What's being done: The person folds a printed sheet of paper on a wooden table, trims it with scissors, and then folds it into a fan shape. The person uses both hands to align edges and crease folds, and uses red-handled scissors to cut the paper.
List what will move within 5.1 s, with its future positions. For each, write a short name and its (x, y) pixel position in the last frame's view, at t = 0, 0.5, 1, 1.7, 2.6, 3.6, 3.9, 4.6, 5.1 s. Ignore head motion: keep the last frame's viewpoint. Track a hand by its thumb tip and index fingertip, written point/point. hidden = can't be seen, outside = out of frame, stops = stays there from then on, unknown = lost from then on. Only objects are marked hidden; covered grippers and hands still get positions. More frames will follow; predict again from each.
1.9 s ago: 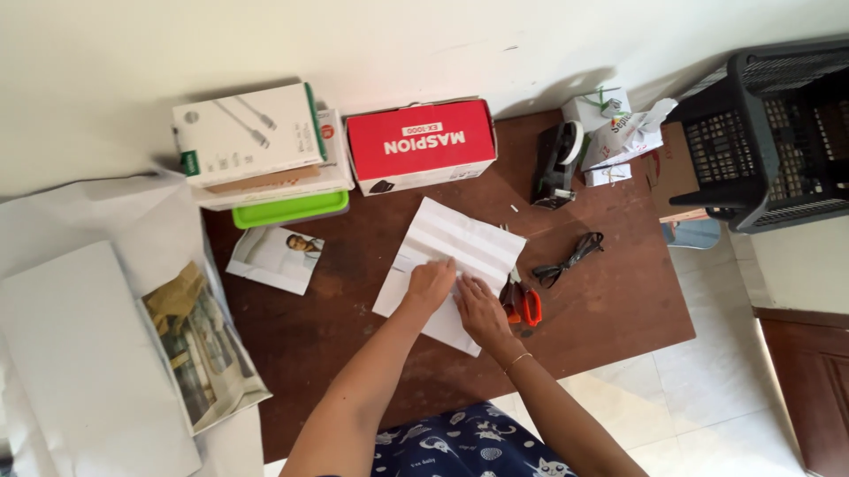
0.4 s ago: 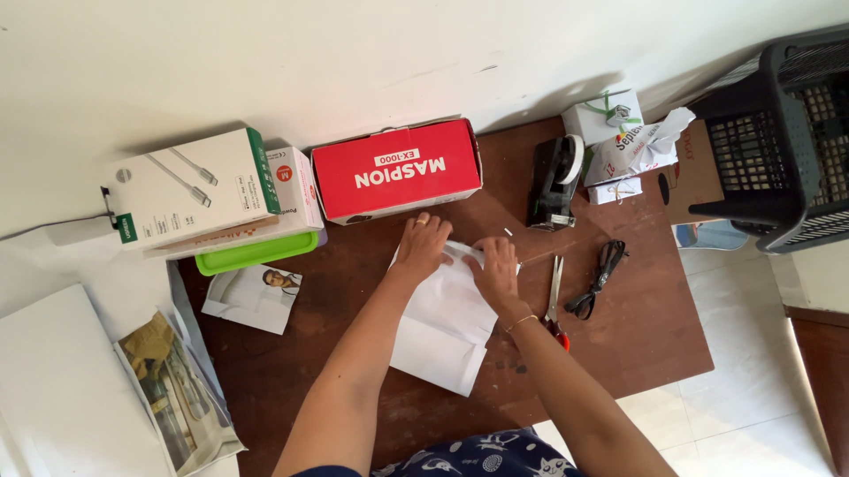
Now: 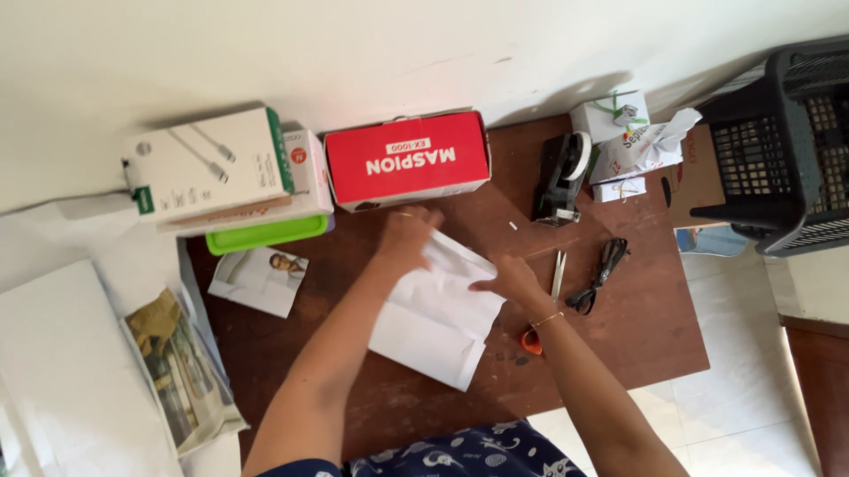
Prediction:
white printed calendar sheet: (435, 307) (439, 310) (457, 292) (450, 292) (453, 290) (451, 286) (453, 285) (451, 287) (436, 286)
left hand: (429, 258)/(433, 218) (403, 331)/(379, 289) (391, 292)/(402, 277) (431, 361)/(437, 357) (440, 352)/(441, 350) (428, 351)/(430, 337) (418, 351)/(412, 337) (395, 348)/(384, 333) (425, 356)/(429, 339)
right hand: (472, 283)/(488, 262) (465, 293)/(476, 277) (498, 363)/(497, 356) (461, 367)/(459, 359) (469, 355)/(473, 352) (478, 353)/(496, 344) (486, 351)/(502, 341) (510, 348)/(506, 342) (490, 364)/(488, 355)

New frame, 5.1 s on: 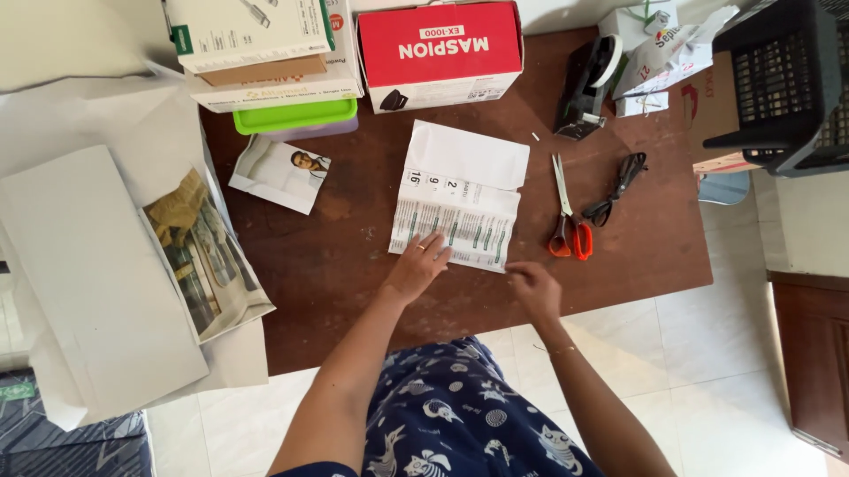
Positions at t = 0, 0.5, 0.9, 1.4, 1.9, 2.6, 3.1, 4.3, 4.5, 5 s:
left hand: (444, 267)/(449, 249) (434, 266)/(438, 250) (431, 255)/(436, 251) (445, 223)/(441, 219) (434, 223)/(440, 220) (426, 236)/(434, 226) (441, 251)/(451, 226) (432, 250)/(422, 220) (433, 246)/(417, 238) (440, 256)/(435, 252)
right hand: (509, 272)/(508, 263) (458, 263)/(456, 257) (464, 259)/(455, 252) (468, 226)/(472, 221) (490, 232)/(474, 222) (496, 245)/(482, 226) (474, 248)/(461, 224) (498, 263)/(499, 234) (493, 254)/(496, 237) (472, 262)/(465, 257)

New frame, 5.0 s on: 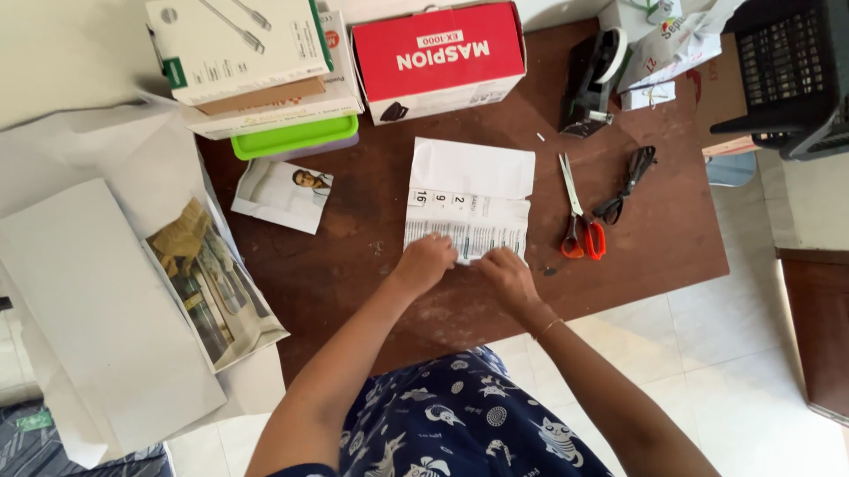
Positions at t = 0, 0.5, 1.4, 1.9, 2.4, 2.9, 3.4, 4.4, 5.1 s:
left hand: (451, 264)/(446, 260) (454, 275)/(450, 273) (459, 304)/(463, 275) (434, 303)/(437, 270) (422, 287)/(418, 267) (440, 259)/(444, 255) (452, 248)/(450, 245) (429, 257)/(436, 255) (434, 264)/(440, 263)
right hand: (484, 270)/(478, 265) (476, 275)/(477, 270) (472, 273)/(483, 263) (485, 277)/(504, 271) (519, 275)/(536, 264) (476, 268)/(471, 261) (486, 253)/(488, 246) (521, 268)/(506, 253) (505, 273)/(488, 258)

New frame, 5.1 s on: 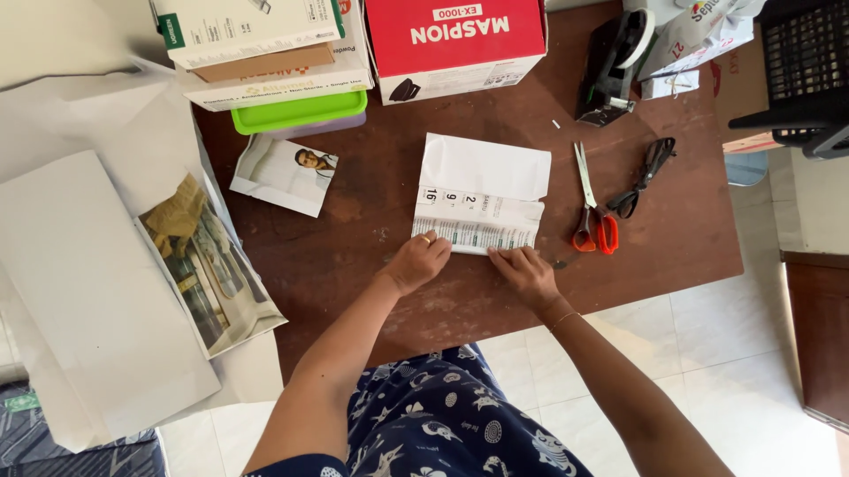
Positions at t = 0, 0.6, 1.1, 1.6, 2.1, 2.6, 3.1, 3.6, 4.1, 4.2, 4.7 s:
left hand: (437, 251)/(443, 250) (446, 270)/(466, 246) (424, 266)/(432, 241) (447, 254)/(446, 251) (445, 245)/(447, 244) (456, 274)/(463, 249) (426, 277)/(425, 258) (450, 255)/(445, 248) (459, 232)/(455, 231) (456, 232)/(453, 231) (444, 237)/(442, 233)
right hand: (509, 262)/(493, 247) (485, 280)/(477, 251) (519, 279)/(514, 251) (484, 261)/(491, 255) (482, 257)/(490, 253) (478, 262)/(473, 242) (514, 285)/(509, 260) (484, 257)/(478, 248) (490, 242)/(489, 233) (492, 242)/(492, 233) (507, 242)/(513, 236)

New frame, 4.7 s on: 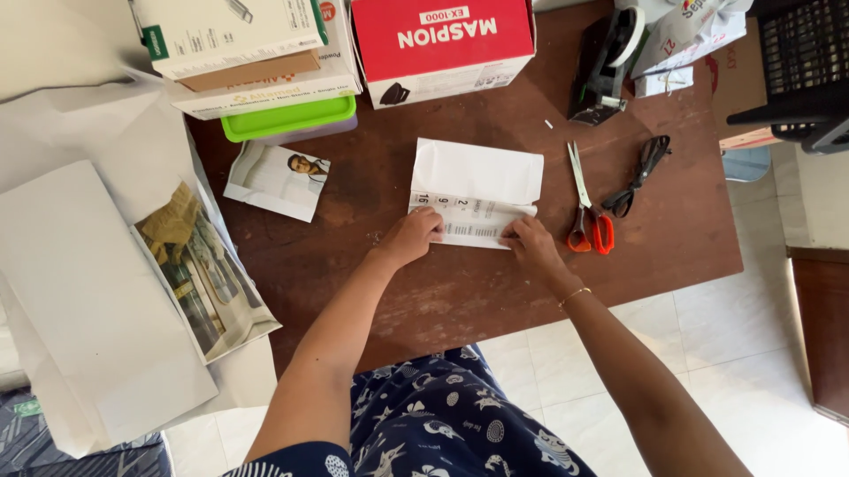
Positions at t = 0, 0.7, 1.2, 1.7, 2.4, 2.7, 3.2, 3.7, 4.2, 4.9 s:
left hand: (440, 234)/(437, 231) (453, 233)/(451, 231) (440, 249)/(449, 244) (417, 251)/(429, 241) (450, 268)/(456, 237) (423, 268)/(435, 239) (424, 247)/(424, 243) (440, 245)/(441, 233) (443, 216)/(447, 217) (452, 203)/(455, 202)
right hand: (503, 239)/(508, 233) (484, 236)/(484, 230) (505, 260)/(487, 243) (516, 260)/(499, 244) (468, 271)/(465, 242) (498, 277)/(492, 246) (505, 270)/(504, 249) (493, 244)/(480, 235) (484, 225)/(491, 217) (490, 211)/(493, 208)

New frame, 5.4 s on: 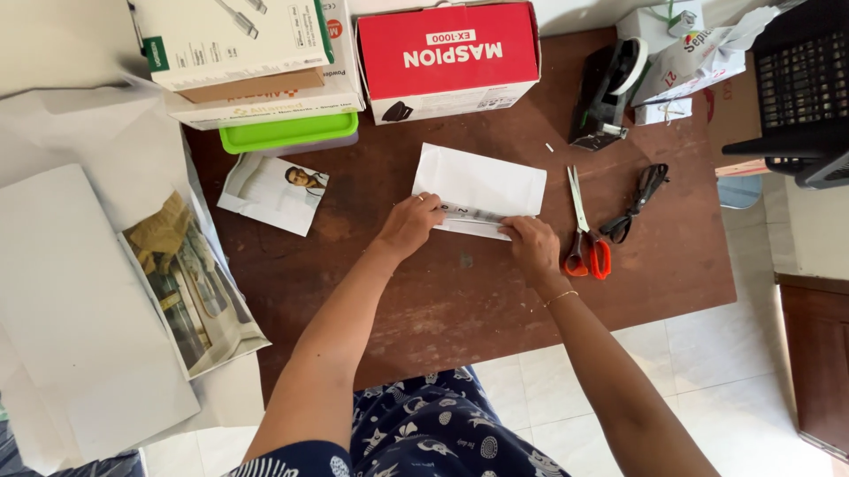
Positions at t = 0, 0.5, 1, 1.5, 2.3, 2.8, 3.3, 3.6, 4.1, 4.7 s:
left hand: (431, 217)/(437, 219) (418, 210)/(426, 210) (449, 220)/(455, 220) (455, 218)/(458, 219) (452, 231)/(453, 232) (465, 239)/(461, 232) (463, 240)/(463, 238) (456, 243)/(450, 238) (428, 238)/(431, 236) (447, 239)/(449, 238)
right hand: (502, 227)/(504, 224) (515, 223)/(512, 224) (509, 227)/(505, 224) (491, 224)/(482, 216) (490, 234)/(493, 225) (490, 238)/(489, 231) (484, 242)/(482, 239) (497, 246)/(496, 240) (516, 249)/(513, 244) (494, 249)/(493, 246)

